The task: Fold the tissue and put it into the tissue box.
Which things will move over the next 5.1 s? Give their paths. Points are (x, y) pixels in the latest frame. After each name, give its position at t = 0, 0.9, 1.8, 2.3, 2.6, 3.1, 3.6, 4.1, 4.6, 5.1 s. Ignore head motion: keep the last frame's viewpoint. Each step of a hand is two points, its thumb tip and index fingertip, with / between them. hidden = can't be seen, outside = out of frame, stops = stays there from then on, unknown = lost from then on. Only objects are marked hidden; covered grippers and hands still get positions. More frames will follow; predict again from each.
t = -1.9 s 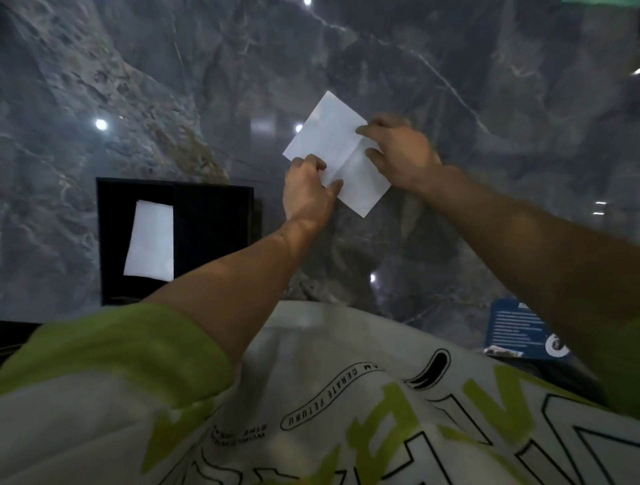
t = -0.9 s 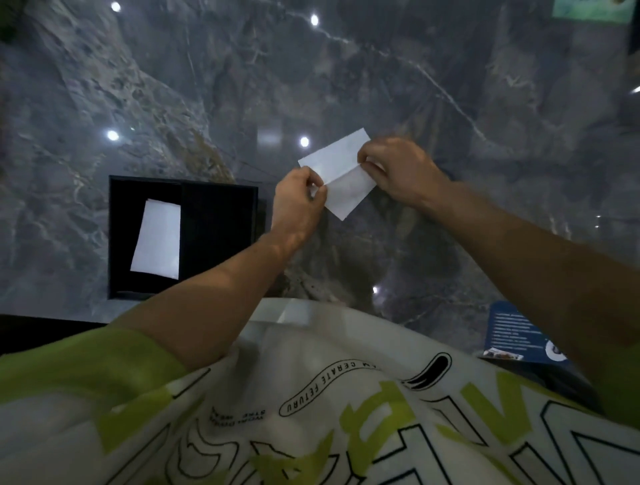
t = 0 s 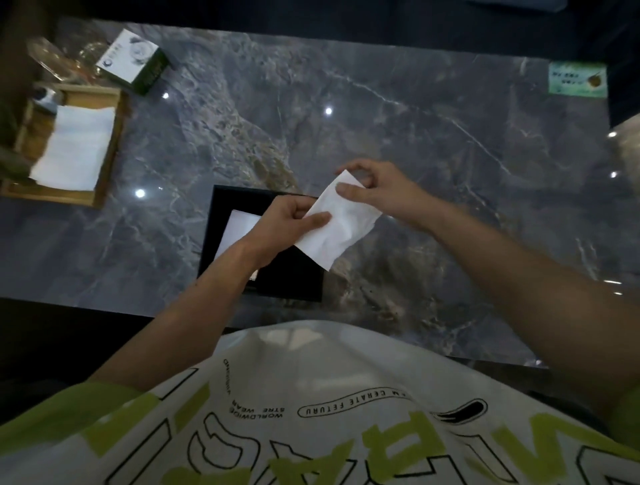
single white tissue: (338, 221) (239, 237) (236, 242) (240, 237) (243, 237) (240, 237) (245, 238) (237, 238) (231, 257) (231, 257)
left hand: (324, 217)/(330, 215) (214, 230)/(214, 230) (212, 239)/(218, 242) (221, 255)/(227, 248) (224, 260)/(229, 246) (217, 264)/(229, 238) (221, 273)/(233, 254) (219, 269)/(232, 240) (199, 244)/(196, 213) (116, 233)/(107, 210)
right hand: (335, 190)/(334, 178) (254, 234)/(260, 227) (252, 238)/(247, 236) (253, 250)/(246, 249) (250, 254)/(251, 251) (252, 258)/(248, 238) (248, 268)/(246, 246) (249, 250)/(248, 224) (231, 237)/(233, 205) (152, 212)/(151, 175)

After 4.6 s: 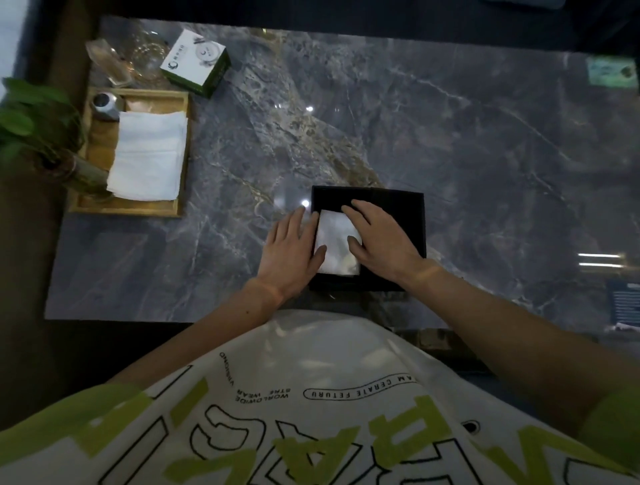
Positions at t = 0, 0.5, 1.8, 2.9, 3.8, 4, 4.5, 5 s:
stack of white tissues: (149, 156) (149, 156) (156, 151) (184, 168) (264, 197) (304, 204) (328, 227) (316, 227)
left hand: (320, 245)/(308, 214) (246, 240)/(227, 218) (143, 151)/(118, 136) (155, 165)/(147, 166) (242, 193)/(248, 183) (281, 204)/(284, 190) (301, 233)/(302, 211) (284, 234)/(289, 211)
right hand: (350, 236)/(347, 204) (279, 216)/(272, 179) (166, 147)/(179, 132) (178, 155)/(182, 148) (284, 194)/(283, 172) (327, 203)/(326, 175) (356, 224)/(351, 203) (346, 230)/(342, 208)

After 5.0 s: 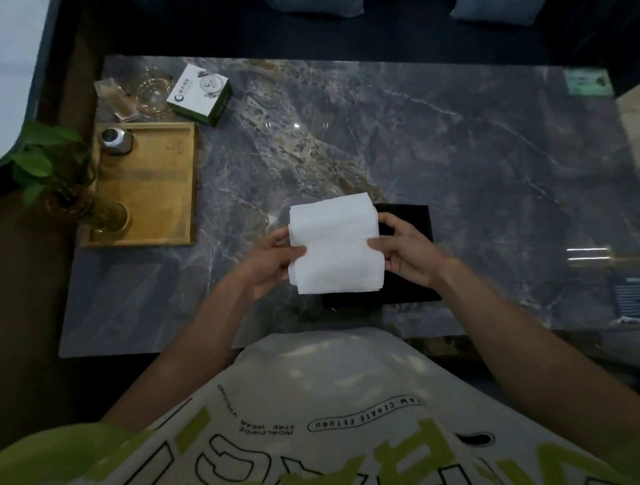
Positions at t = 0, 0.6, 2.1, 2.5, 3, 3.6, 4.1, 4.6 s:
stack of white tissues: (336, 244) (349, 224) (366, 197) (370, 179) (378, 157) (385, 175) (386, 165) (388, 176)
left hand: (306, 253)/(309, 230) (315, 232)/(321, 213) (314, 193)/(340, 185) (313, 176)/(341, 180) (312, 155)/(331, 152) (369, 177)/(377, 174) (367, 173)/(366, 165) (364, 166)/(373, 162)
right hand: (367, 245)/(362, 225) (383, 226)/(373, 202) (402, 185)/(396, 176) (415, 171)/(411, 169) (410, 149)/(411, 144) (416, 157)/(400, 100) (408, 175)/(393, 155) (402, 170)/(395, 151)

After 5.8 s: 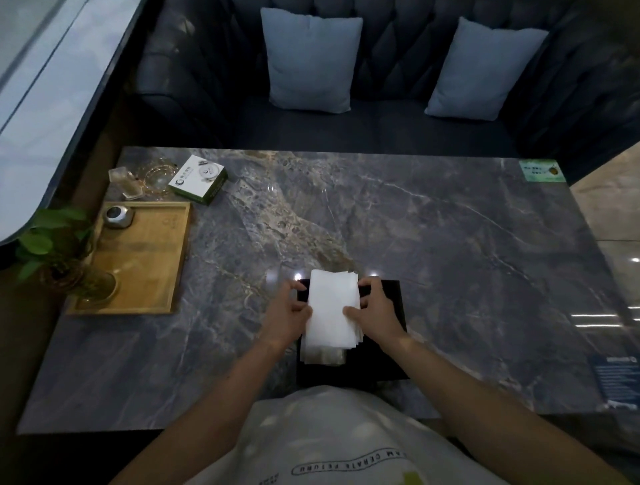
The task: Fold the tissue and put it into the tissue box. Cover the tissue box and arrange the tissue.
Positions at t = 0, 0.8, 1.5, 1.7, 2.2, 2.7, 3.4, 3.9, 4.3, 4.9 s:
stack of white tissues: (333, 309) (328, 324) (327, 325) (327, 326) (328, 328) (323, 328) (323, 328) (323, 328) hidden hidden
black tissue box: (353, 332) (353, 332) (353, 332) (353, 332) (353, 332) (352, 329) (350, 326) (329, 327) stops
left hand: (305, 310)/(304, 293) (319, 338)/(316, 335) (320, 342)/(322, 318) (316, 344)/(319, 319) (308, 327)/(312, 298) (293, 321)/(309, 324) (275, 319)/(300, 327) (271, 326)/(296, 335) (272, 327)/(296, 337) (277, 324)/(298, 330)
right hand: (347, 310)/(356, 287) (341, 331)/(335, 320) (337, 334)/(331, 314) (338, 338)/(330, 316) (354, 325)/(346, 298) (406, 322)/(395, 328) (394, 315)/(384, 312) (347, 326)/(356, 314) (344, 329)/(348, 319) (344, 321)/(342, 318)

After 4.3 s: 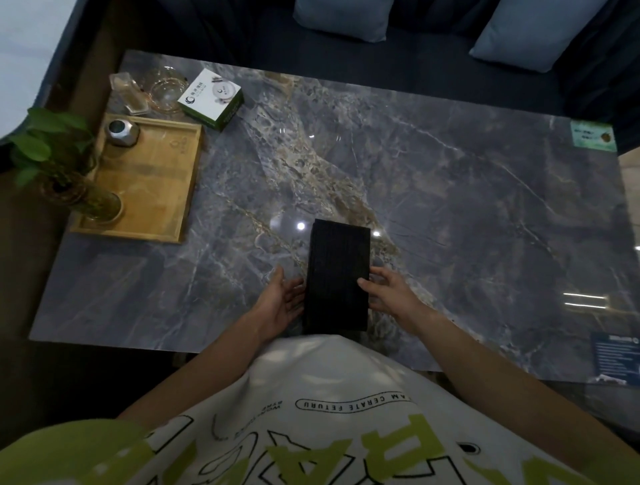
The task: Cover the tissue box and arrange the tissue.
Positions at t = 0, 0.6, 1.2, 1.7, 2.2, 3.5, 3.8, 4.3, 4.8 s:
black tissue box: (338, 277) (338, 277) (334, 257) (328, 242) (325, 241) (321, 271) stops
left hand: (284, 268)/(305, 281) (289, 267)/(308, 275) (309, 250)/(316, 256) (283, 224)/(305, 236) (286, 221)/(307, 233) (300, 284)/(291, 257) stops
right hand: (358, 279)/(361, 270) (359, 271)/(355, 268) (362, 248)/(354, 240) (377, 229)/(355, 233) (361, 228)/(346, 232) (328, 272)/(328, 260) (326, 274)/(328, 243) (331, 268)/(333, 252) (333, 269)/(333, 251)

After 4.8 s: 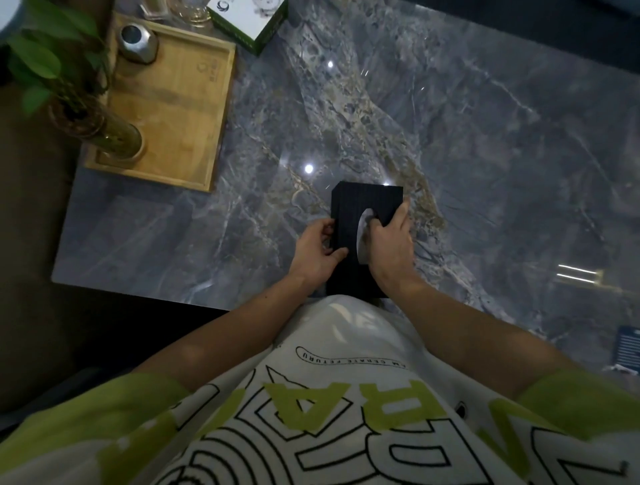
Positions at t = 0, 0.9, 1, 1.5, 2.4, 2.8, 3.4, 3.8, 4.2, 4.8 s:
black tissue box: (364, 240) (363, 243) (363, 243) (364, 244) (367, 244) (367, 245) (366, 243) (309, 235) (210, 250) (137, 246)
small wad of folded white tissues: (365, 236) (367, 239) (368, 239) (365, 234) (356, 240) (354, 238) (354, 238) (292, 232) (191, 251) (117, 247)
left hand: (344, 251)/(332, 224) (345, 250)/(332, 230) (342, 249)/(333, 231) (333, 236)/(337, 233) (336, 234)/(337, 239) (325, 228)/(338, 237) (314, 229)/(345, 240) (251, 233)/(286, 236) (141, 264)/(188, 256) (53, 259)/(107, 254)
right hand: (376, 239)/(378, 219) (364, 238)/(366, 241) (363, 239)/(365, 241) (361, 245)/(357, 239) (378, 236)/(381, 226) (396, 236)/(399, 226) (395, 232)/(381, 239) (338, 222)/(327, 232) (234, 235)/(228, 244) (162, 230)/(175, 232)

